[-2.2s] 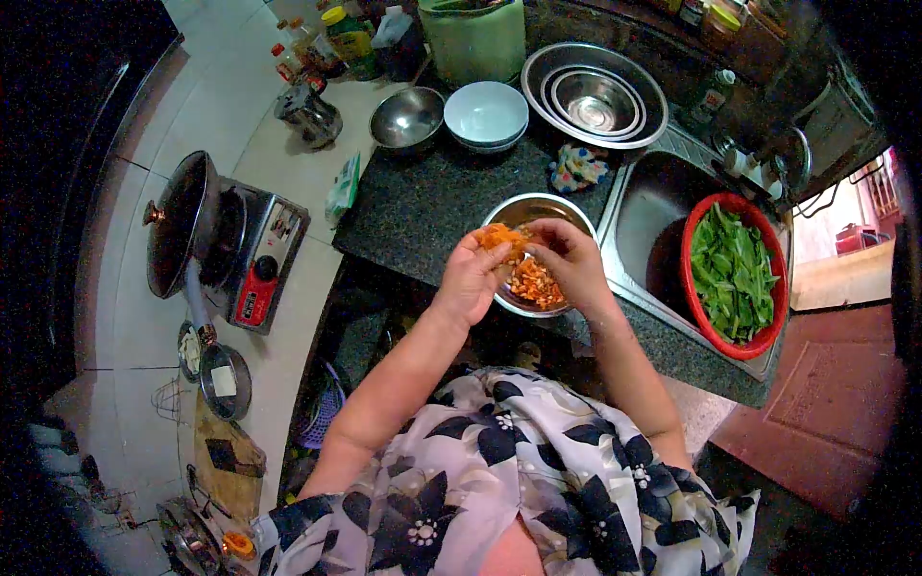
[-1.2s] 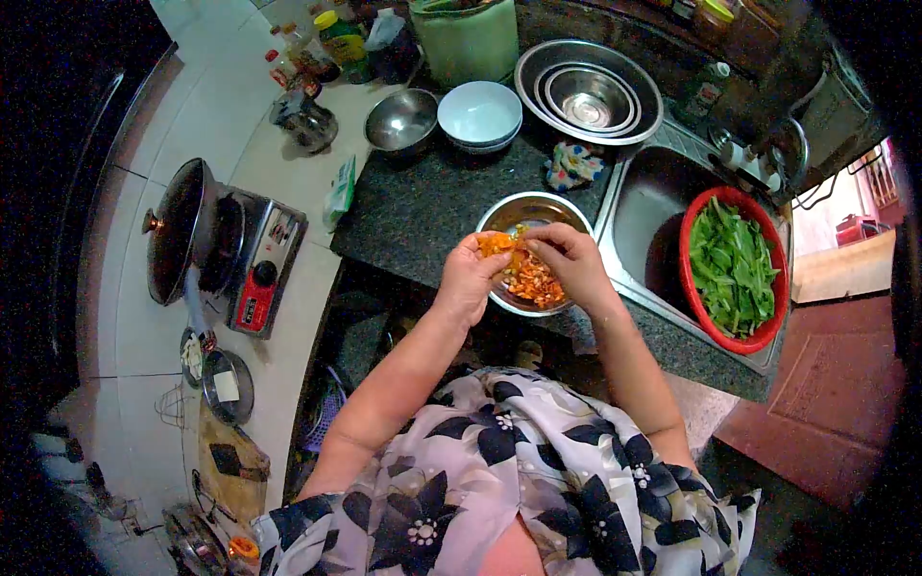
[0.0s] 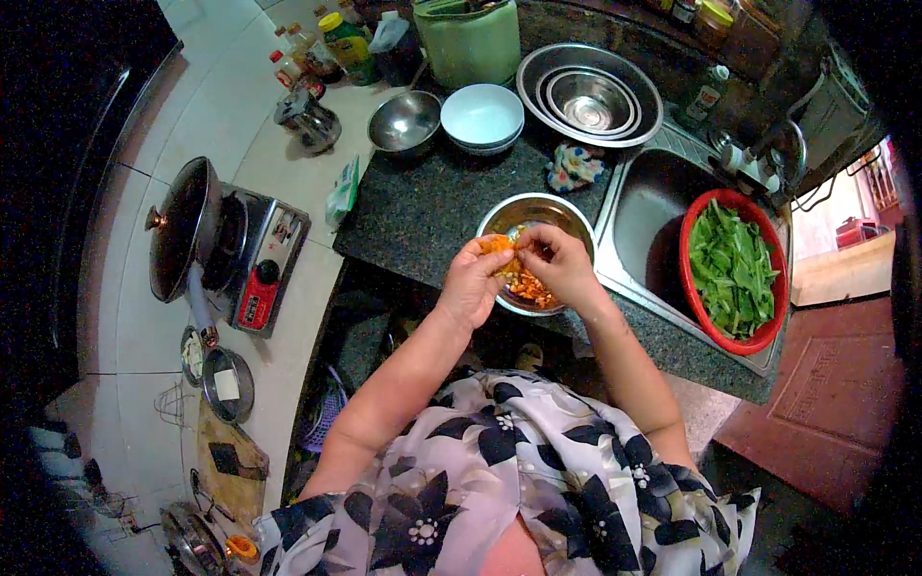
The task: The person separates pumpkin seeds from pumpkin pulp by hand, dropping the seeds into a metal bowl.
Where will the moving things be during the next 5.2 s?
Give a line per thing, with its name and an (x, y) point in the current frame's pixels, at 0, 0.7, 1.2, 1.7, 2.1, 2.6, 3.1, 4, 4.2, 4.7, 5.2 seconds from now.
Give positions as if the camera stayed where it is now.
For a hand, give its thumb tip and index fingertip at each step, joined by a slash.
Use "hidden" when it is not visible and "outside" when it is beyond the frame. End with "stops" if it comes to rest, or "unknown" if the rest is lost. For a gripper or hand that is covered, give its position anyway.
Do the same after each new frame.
orange pumpkin pulp clump: (498, 246) (504, 246) (503, 251) (503, 239) (502, 235) (506, 233) (496, 227) (491, 224) (494, 227) (504, 231) (502, 234)
left hand: (505, 249)/(501, 239) (494, 230)/(501, 227) (492, 231)/(502, 232) (483, 224)/(501, 220) (479, 222)/(505, 216) (485, 221)/(508, 215) (465, 210)/(496, 205) (460, 210)/(490, 205) (466, 212)/(495, 206) (478, 217)/(506, 212) (479, 222)/(501, 216)
right hand: (520, 254)/(523, 246) (525, 250)/(530, 237) (534, 239)/(530, 232) (539, 244)/(539, 239) (518, 257)/(529, 239) (517, 259)/(525, 243) (535, 254)/(539, 244) (539, 243)/(537, 236) (537, 240)/(534, 231) stops

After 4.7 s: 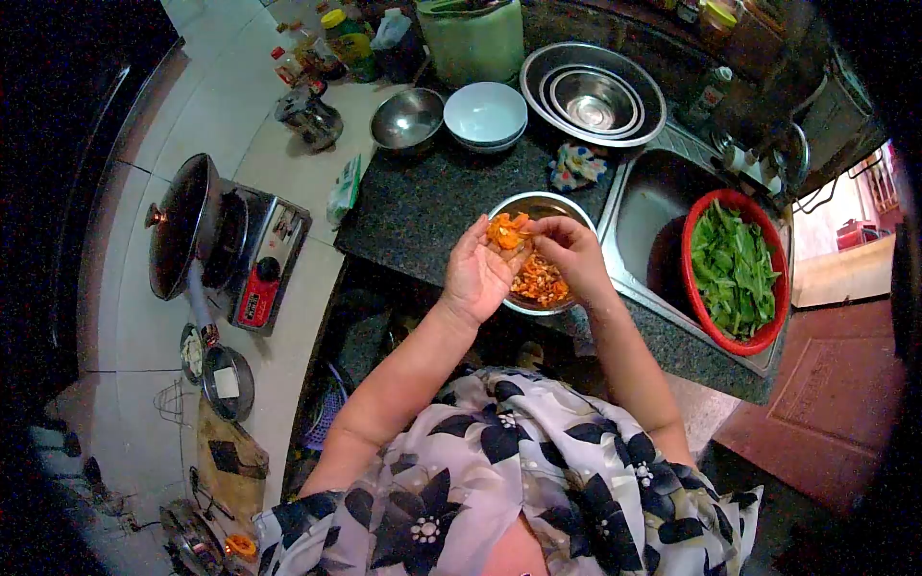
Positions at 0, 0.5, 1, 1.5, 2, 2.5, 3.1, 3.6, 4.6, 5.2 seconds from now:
orange pumpkin pulp clump: (507, 230) (506, 233) (510, 233) (506, 232) (501, 229) (504, 231) (505, 235) (516, 243) (521, 250) (532, 245)
left hand: (482, 216)/(510, 211) (482, 221)/(505, 216) (486, 222)/(509, 215) (484, 219)/(509, 213) (495, 234)/(506, 213) (495, 237)/(504, 215) (501, 244)/(501, 222) (521, 246)/(522, 239) (510, 240)/(530, 230) (523, 260)/(520, 242)
right hand: (539, 239)/(536, 228) (541, 239)/(538, 228) (545, 239)/(541, 230) (523, 254)/(528, 234) (531, 250)/(530, 237) (530, 247)/(530, 234) (538, 247)/(532, 241) (536, 251)/(533, 243) (529, 258)/(532, 238) (547, 243)/(533, 232)

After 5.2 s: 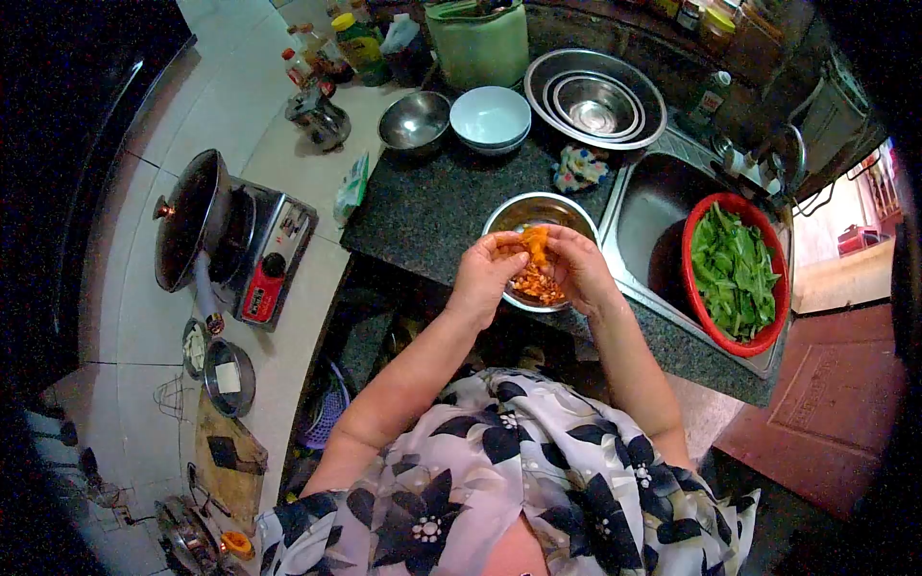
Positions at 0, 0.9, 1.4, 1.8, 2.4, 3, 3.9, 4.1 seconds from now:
orange pumpkin pulp clump: (534, 240) (535, 244) (557, 240) (562, 240) (552, 237) (558, 246) (539, 246) (541, 245)
left hand: (526, 255)/(523, 238) (522, 244)/(520, 241) (513, 230)/(524, 223) (525, 239)/(519, 225) (521, 234)/(525, 231) (528, 233)/(534, 230) (518, 237)/(525, 228) (531, 250)/(531, 233)
right hand: (549, 238)/(536, 228) (541, 251)/(530, 237) (568, 243)/(554, 227) (572, 244)/(558, 226) (565, 240)/(549, 226) (566, 247)/(555, 232) (569, 240)/(546, 233) (572, 243)/(552, 233)

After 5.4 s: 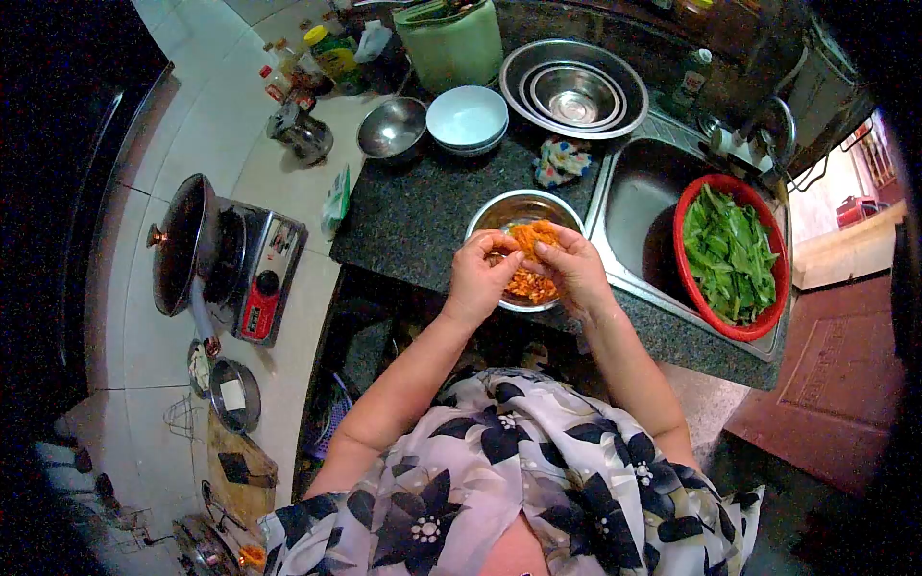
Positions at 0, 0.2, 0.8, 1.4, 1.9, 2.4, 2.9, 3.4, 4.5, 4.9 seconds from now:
orange pumpkin pulp clump: (534, 238) (533, 236) (536, 239) (548, 234) (605, 274) hidden hidden hidden hidden hidden
left hand: (517, 255)/(512, 248) (516, 256)/(509, 248) (523, 248)/(525, 236) (517, 238)/(510, 217) (518, 244)/(515, 235) (525, 250)/(520, 245) (506, 256)/(501, 250) (515, 251)/(512, 242) (500, 242)/(505, 224) (502, 229)/(496, 223)
right hand: (539, 242)/(533, 225) (538, 244)/(531, 225) (535, 255)/(529, 228) (571, 249)/(549, 221) (632, 269)/(603, 259) (624, 363)/(629, 363) (637, 333)/(643, 333) (636, 336)/(640, 334) (554, 257)/(549, 244) (516, 232)/(512, 225)

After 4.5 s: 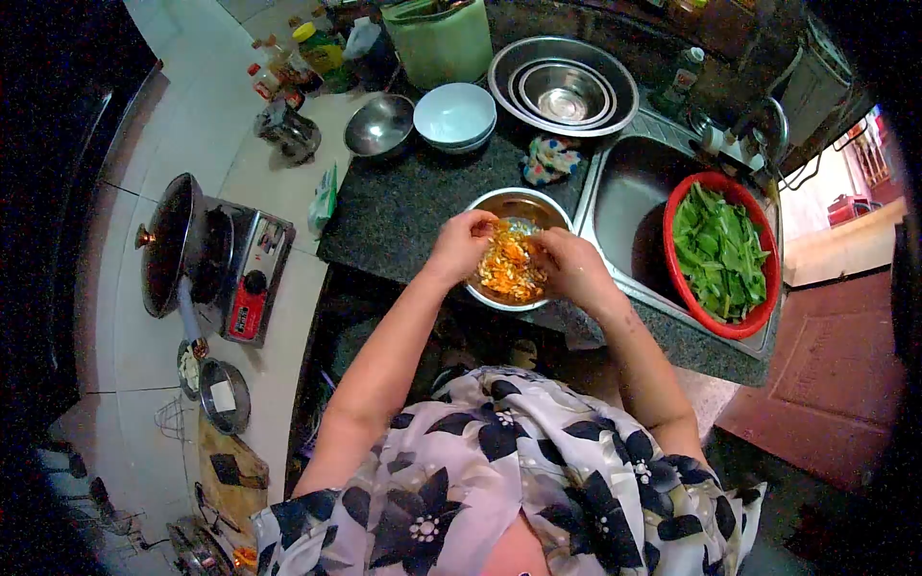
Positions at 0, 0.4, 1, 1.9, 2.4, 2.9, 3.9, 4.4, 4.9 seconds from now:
small orange pumpkin pulp clump: hidden hidden (518, 233) (506, 235) (504, 237) (503, 235) (500, 242) (479, 241) (477, 240)
left hand: (487, 240)/(493, 222) (489, 227)/(484, 221) (520, 247)/(518, 217) (504, 237)/(500, 231) (499, 239)/(497, 235) (502, 237)/(498, 231) (502, 248)/(501, 240) (474, 237)/(470, 229) (470, 239)/(467, 231)
right hand: (541, 255)/(537, 243) (503, 230)/(500, 223) (529, 235)/(524, 228) (517, 238)/(514, 230) (514, 238)/(509, 232) (514, 241)/(511, 234) (516, 249)/(510, 242) (538, 224)/(520, 219) (525, 237)/(517, 236)

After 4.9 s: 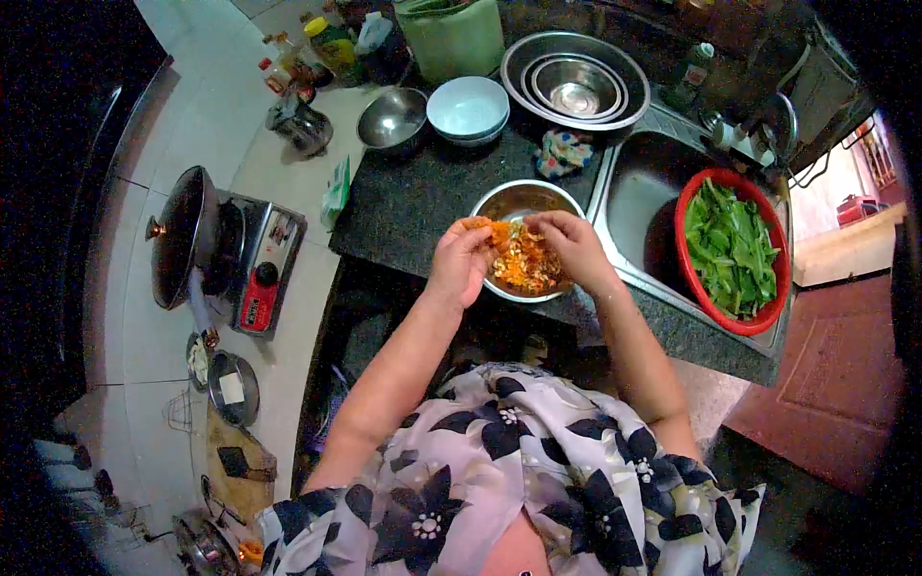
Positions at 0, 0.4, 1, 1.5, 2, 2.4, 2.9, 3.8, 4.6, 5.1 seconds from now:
left hand: (484, 229)/(481, 221) (494, 229)/(491, 217) (495, 227)/(500, 217) (497, 224)/(498, 215) (486, 217)/(491, 211) (489, 222)/(490, 211) (502, 229)/(499, 217) (506, 227)/(503, 209) (505, 229)/(503, 210) (488, 229)/(496, 211)
right hand: (539, 228)/(531, 227) (536, 241)/(536, 227) (518, 247)/(518, 226) (526, 235)/(528, 223) (540, 236)/(538, 226) (543, 219)/(538, 215) (518, 230)/(513, 215) (542, 223)/(539, 213) (559, 221)/(556, 210) (541, 228)/(540, 216)

